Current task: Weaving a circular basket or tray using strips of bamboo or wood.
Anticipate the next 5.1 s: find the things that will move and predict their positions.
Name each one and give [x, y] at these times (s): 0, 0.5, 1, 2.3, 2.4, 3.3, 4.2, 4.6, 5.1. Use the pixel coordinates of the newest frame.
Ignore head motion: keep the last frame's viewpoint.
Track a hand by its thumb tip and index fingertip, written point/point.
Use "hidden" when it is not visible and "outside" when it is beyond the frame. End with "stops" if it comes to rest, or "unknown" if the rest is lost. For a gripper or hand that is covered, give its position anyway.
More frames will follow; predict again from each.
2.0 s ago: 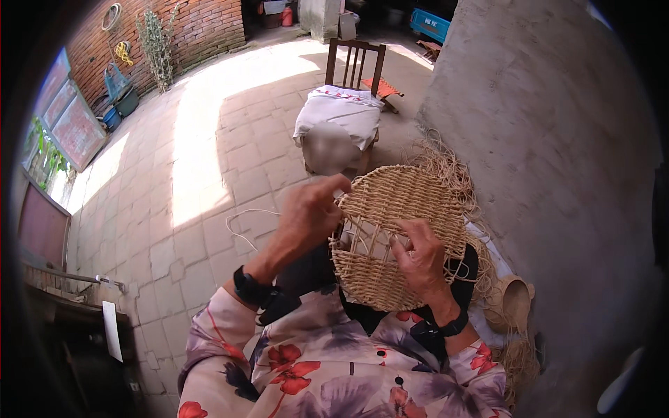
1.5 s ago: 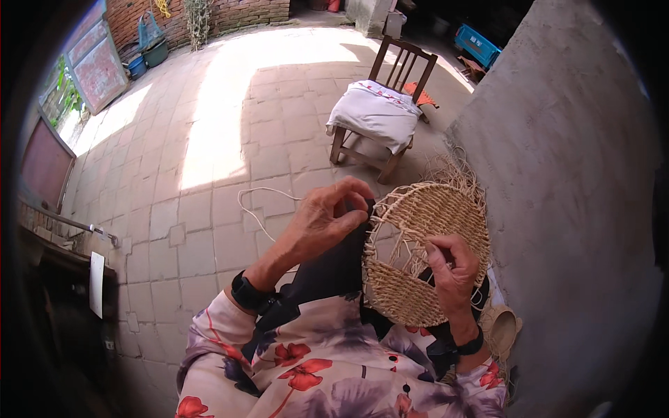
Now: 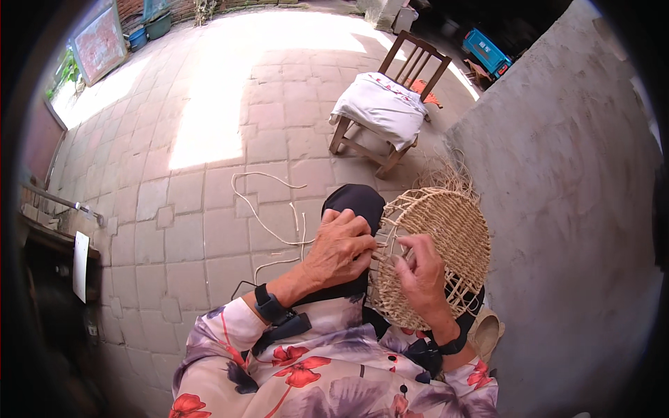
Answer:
left hand: [365, 250]/[370, 247] [357, 253]/[351, 259] [401, 281]/[408, 278] [375, 251]/[389, 244] [375, 252]/[394, 241] [418, 279]/[418, 271] [412, 282]/[410, 276] [410, 283]/[410, 278] [397, 259]/[396, 259]
right hand: [400, 258]/[404, 247] [435, 274]/[434, 269] [424, 292]/[419, 282] [396, 262]/[395, 259] [395, 262]/[394, 257] [428, 281]/[427, 279] [427, 281]/[418, 291] [420, 282]/[416, 287] [420, 281]/[422, 278]

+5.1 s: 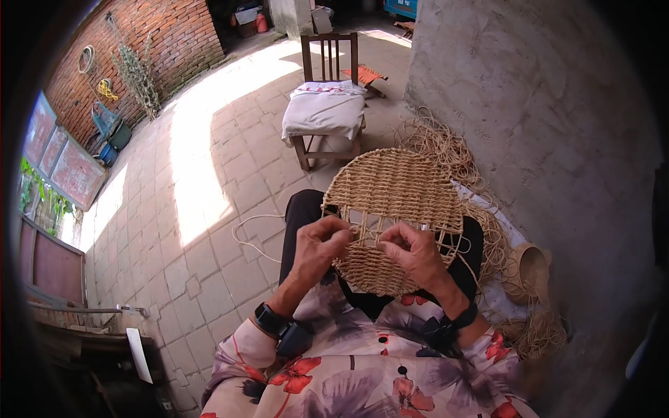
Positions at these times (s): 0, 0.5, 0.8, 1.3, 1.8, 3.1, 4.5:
right hand: [384, 247]/[386, 244] [366, 240]/[365, 235] [368, 243]/[369, 236] [367, 245]/[366, 240] [368, 242]/[365, 239] [367, 239]/[371, 235] [368, 239]/[371, 230]

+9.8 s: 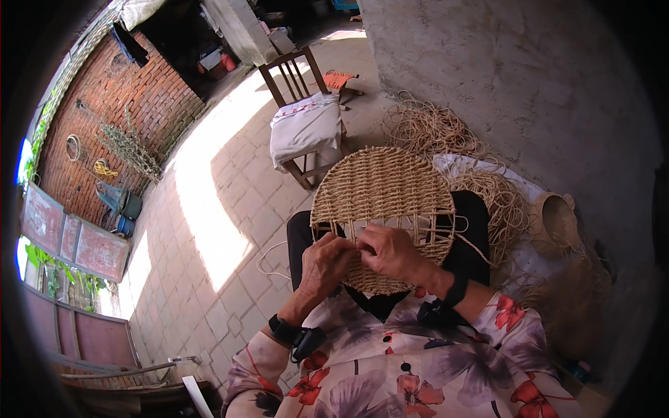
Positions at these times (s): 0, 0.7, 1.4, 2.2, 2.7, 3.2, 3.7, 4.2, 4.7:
left hand: [353, 254]/[352, 248] [357, 249]/[354, 246] [355, 251]/[353, 250] [357, 254]/[354, 256] [354, 259]/[352, 259] [340, 250]/[343, 247] [341, 258]/[352, 245] [329, 251]/[328, 250] [317, 255]/[319, 252]
right hand: [363, 253]/[364, 248] [365, 251]/[369, 245] [369, 251]/[367, 245] [371, 261]/[373, 253] [364, 260]/[365, 258] [364, 233]/[358, 231] [355, 254]/[350, 249] [371, 252]/[373, 247] [367, 255]/[370, 249]

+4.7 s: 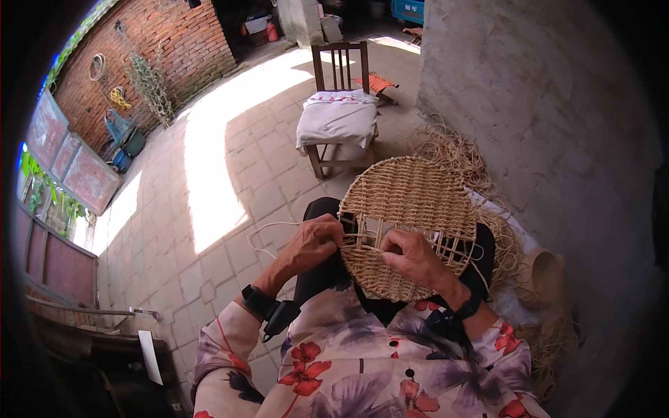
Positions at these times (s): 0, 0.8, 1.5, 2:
right hand: [385, 257]/[390, 252] [384, 251]/[387, 250] [375, 237]/[369, 229] [376, 241]/[366, 234]

